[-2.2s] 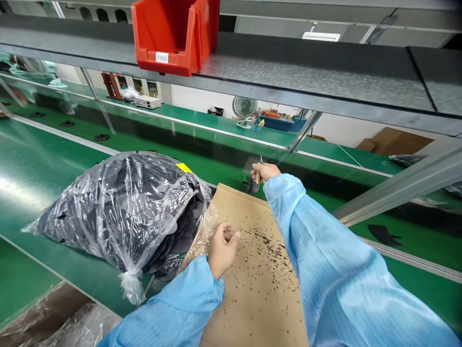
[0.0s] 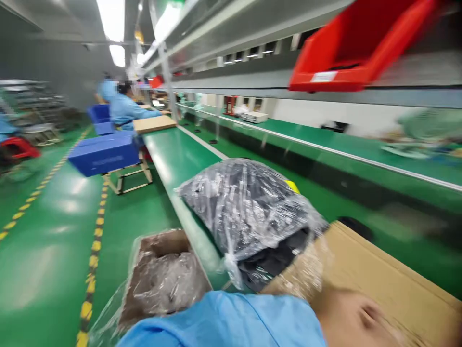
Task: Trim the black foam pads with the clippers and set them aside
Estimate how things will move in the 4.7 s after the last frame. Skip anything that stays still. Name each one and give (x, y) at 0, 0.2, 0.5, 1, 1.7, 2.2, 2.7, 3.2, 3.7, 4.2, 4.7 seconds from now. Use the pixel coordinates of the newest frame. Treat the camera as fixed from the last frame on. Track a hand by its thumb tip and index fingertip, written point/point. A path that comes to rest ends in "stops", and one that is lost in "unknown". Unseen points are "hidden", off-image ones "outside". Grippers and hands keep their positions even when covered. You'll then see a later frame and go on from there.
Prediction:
black curved piece with stem: hidden (395, 338) (376, 318) (382, 327) (375, 326) (379, 326) (382, 324) (360, 325) (365, 331) stops
left hand: (402, 338)/(387, 324) (407, 324)/(401, 320) (408, 345)/(387, 319) (402, 335)/(384, 311) (395, 334)/(381, 306) (403, 338)/(377, 303) (394, 321)/(374, 298) (390, 322)/(384, 318) (399, 328)/(390, 326) (399, 328)/(391, 327) (403, 332)/(391, 328)

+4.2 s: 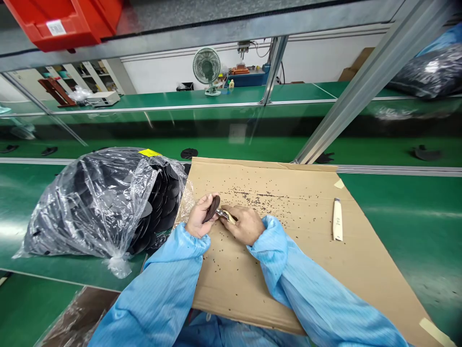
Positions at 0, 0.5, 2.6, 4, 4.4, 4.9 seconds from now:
cream-handled clippers: (225, 215) (225, 216) (199, 191) (248, 199) (241, 204) (240, 204)
black curved piece with stem: (212, 208) (212, 209) hidden (212, 195) (207, 193) (212, 199)
black oval foam pad: hidden hidden (181, 192) (227, 205) (221, 197) (219, 200)
right hand: (223, 218)/(220, 209) (224, 218)/(219, 210) (191, 195)/(190, 194) (234, 196)/(237, 195) (227, 201)/(230, 196) (228, 200)/(231, 203)

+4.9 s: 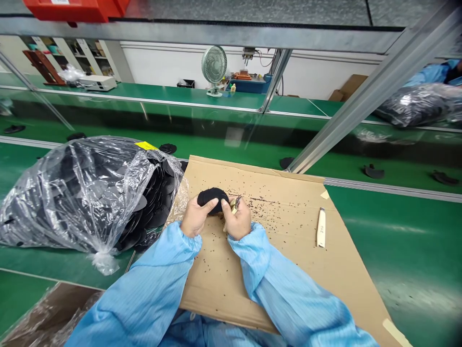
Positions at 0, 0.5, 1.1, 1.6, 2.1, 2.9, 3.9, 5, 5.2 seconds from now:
cream-handled clippers: (235, 206) (240, 200) (240, 204) (244, 198) (242, 195) (238, 198) (253, 199) (234, 205) (234, 210)
black curved piece with stem: (208, 199) (207, 200) (219, 209) (222, 212) (222, 212) (221, 215) (222, 211) (214, 202) (216, 203)
black oval foam pad: (215, 200) (214, 201) (221, 209) (223, 211) (223, 211) (221, 214) (223, 210) (214, 200) (215, 201)
left hand: (218, 200)/(216, 192) (217, 201)/(216, 193) (225, 211)/(222, 207) (229, 214)/(226, 212) (228, 213)/(225, 212) (228, 215)/(223, 211) (214, 214)/(223, 208) (215, 198)/(217, 197) (214, 200)/(216, 200)
right hand: (224, 201)/(226, 204) (226, 199)/(229, 190) (238, 195)/(230, 196) (238, 192)/(231, 202) (237, 191)/(229, 201) (231, 194)/(228, 205) (269, 181)/(250, 187) (220, 207)/(218, 199) (224, 206)/(218, 201)

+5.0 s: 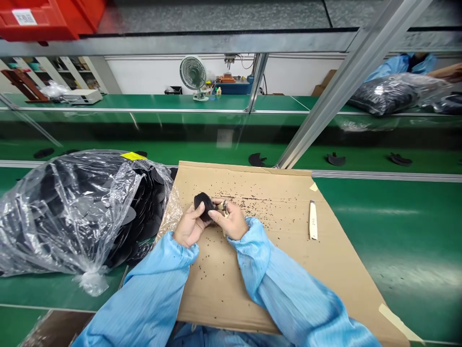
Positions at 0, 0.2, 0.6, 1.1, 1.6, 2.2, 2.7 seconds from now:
cream-handled clippers: (224, 207) (224, 212) (222, 216) (228, 204) (226, 204) (227, 144) (241, 150)
black curved piece with stem: (204, 206) (206, 207) (207, 208) (203, 204) (205, 205) (215, 151) hidden
black oval foam pad: (204, 204) (205, 205) (206, 206) (203, 204) (205, 205) (215, 151) hidden
left hand: (206, 202)/(207, 200) (205, 204)/(207, 204) (206, 204)/(209, 208) (200, 199)/(197, 194) (201, 199)/(202, 196) (197, 197)/(199, 199) (201, 197)/(204, 202)
right hand: (209, 211)/(208, 203) (213, 209)/(208, 205) (213, 212)/(206, 209) (218, 201)/(215, 195) (213, 204)/(214, 203) (222, 148)/(225, 147) (238, 156)/(244, 152)

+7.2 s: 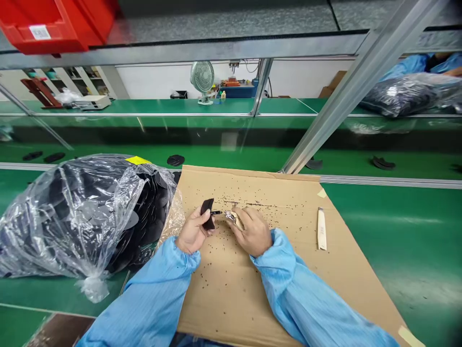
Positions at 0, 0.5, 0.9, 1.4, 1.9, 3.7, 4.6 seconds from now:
cream-handled clippers: (233, 219) (231, 218) (237, 215) (224, 224) (223, 229) (202, 187) (239, 213)
black curved piece with stem: (208, 213) (207, 213) (209, 205) (208, 217) (209, 220) (204, 216) (199, 205)
black oval foam pad: hidden hidden hidden hidden hidden (182, 198) (215, 209)
left hand: (212, 211)/(211, 208) (212, 211)/(211, 208) (209, 207)/(202, 199) (211, 210)/(211, 206) (212, 209)/(213, 207) (201, 201)/(208, 198) (211, 210)/(207, 199)
right hand: (230, 220)/(232, 211) (236, 219)/(231, 213) (235, 216)/(234, 209) (223, 227)/(222, 217) (224, 230)/(221, 227) (185, 199)/(190, 194) (230, 212)/(228, 204)

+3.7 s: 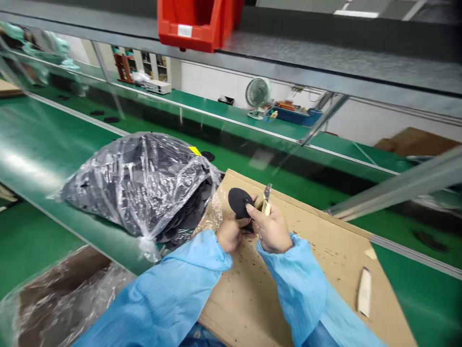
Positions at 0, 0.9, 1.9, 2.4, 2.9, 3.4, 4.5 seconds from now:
cream-handled clippers: (266, 200) (287, 239) (281, 234) (286, 236) (287, 235) (278, 246) (285, 180)
black curved piece with stem: (247, 227) (246, 214) (252, 228) (254, 228) (256, 229) (260, 233) (269, 183)
black oval foam pad: (240, 202) (261, 224) (258, 230) (261, 230) (261, 230) (260, 231) (269, 183)
left hand: (252, 212)/(254, 211) (260, 224)/(253, 211) (263, 231)/(260, 223) (266, 233)/(264, 226) (264, 231)/(260, 221) (262, 227)/(263, 228) (256, 217)/(249, 213)
right hand: (246, 205)/(247, 202) (277, 234)/(278, 226) (264, 232)/(266, 225) (266, 233)/(269, 227) (267, 232)/(270, 231) (269, 239)/(266, 236) (274, 184)/(276, 182)

